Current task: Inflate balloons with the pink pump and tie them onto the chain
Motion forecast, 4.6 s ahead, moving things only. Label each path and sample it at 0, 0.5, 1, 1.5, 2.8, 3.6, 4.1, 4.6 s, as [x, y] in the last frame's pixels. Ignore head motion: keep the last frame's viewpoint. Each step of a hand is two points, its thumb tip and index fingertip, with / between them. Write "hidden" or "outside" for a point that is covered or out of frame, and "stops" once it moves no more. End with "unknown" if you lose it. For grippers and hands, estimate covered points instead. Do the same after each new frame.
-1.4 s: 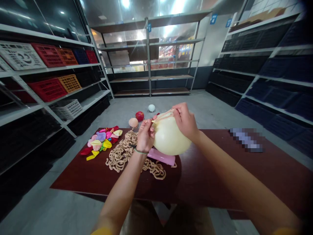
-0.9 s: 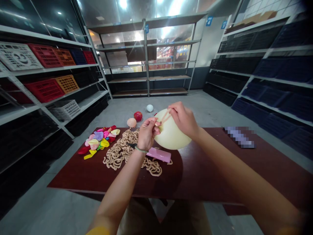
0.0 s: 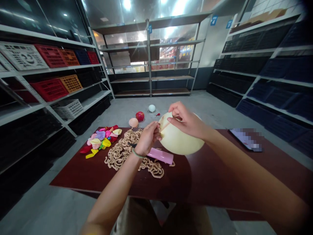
pale yellow inflated balloon: [181, 134] [191, 144] [185, 133] [169, 131] [164, 130] stops
beige plastic chain link: [165, 126] [163, 128] [157, 127] [158, 137] [159, 144] [156, 141] [155, 143] [153, 143]
left hand: [160, 121]/[159, 128] [170, 129]/[168, 136] [160, 125]/[160, 133] [159, 134]/[161, 138] [162, 142]/[161, 148] [158, 140]/[156, 140] [158, 140]/[157, 141] [155, 140]/[154, 140]
right hand: [169, 119]/[169, 113] [157, 120]/[157, 121] [165, 126]/[163, 128] [164, 130]/[164, 133] [165, 137]/[162, 139] [164, 142]/[166, 146] [159, 140]/[160, 142] [158, 143]/[158, 146]

